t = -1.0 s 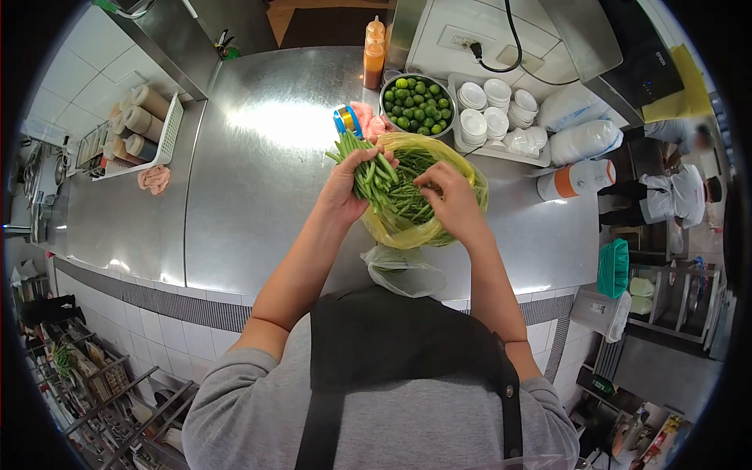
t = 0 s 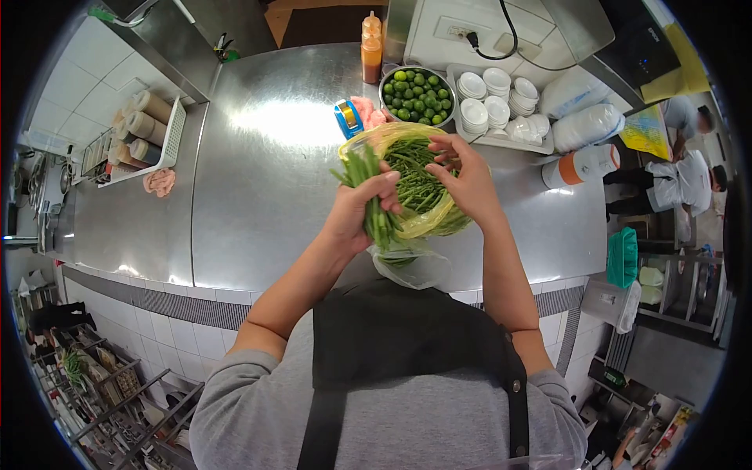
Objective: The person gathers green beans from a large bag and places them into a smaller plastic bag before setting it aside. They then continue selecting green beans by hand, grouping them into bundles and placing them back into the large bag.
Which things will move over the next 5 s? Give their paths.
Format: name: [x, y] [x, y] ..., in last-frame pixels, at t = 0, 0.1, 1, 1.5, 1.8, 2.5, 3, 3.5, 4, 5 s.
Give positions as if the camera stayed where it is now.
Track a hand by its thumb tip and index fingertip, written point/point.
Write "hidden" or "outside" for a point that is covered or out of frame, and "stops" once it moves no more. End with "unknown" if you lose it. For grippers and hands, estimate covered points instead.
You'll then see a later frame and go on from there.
bundle of green beans: [370, 194] [389, 210] [450, 256] [492, 225] [489, 250] [408, 245] [391, 255] [375, 264] [379, 242] [523, 194]
small clear plastic bag with beans: [409, 264] [409, 264] [409, 264] [409, 264] [417, 266] [401, 241] [397, 247] [392, 253] [394, 226] [522, 185]
left hand: [393, 176]/[390, 170] [411, 188]/[405, 180] [458, 295]/[463, 264] [466, 237]/[467, 237] [413, 273]/[410, 261] [391, 254]/[399, 228] [393, 250]/[416, 232] [390, 231]/[413, 217] [393, 177]/[406, 159] [394, 200]/[397, 185]
right hand: [431, 166]/[433, 140] [428, 168]/[424, 142] [439, 260]/[427, 215] [509, 207]/[493, 196] [491, 226]/[484, 227] [389, 242]/[397, 233] [406, 265]/[408, 256] [412, 252]/[407, 246] [433, 214]/[436, 211] [551, 192]/[550, 188]

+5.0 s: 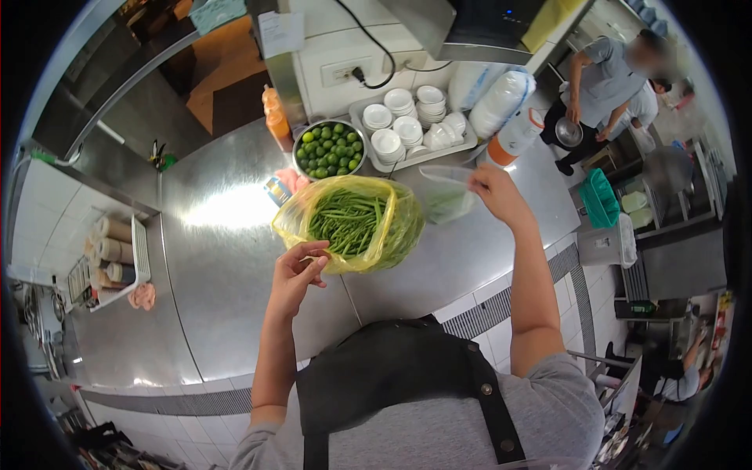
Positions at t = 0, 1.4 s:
bundle of green beans: [445, 203] [437, 180]
small clear plastic bag with beans: [445, 194] [435, 175]
right hand: [476, 187]/[474, 184] [603, 37]/[603, 37]

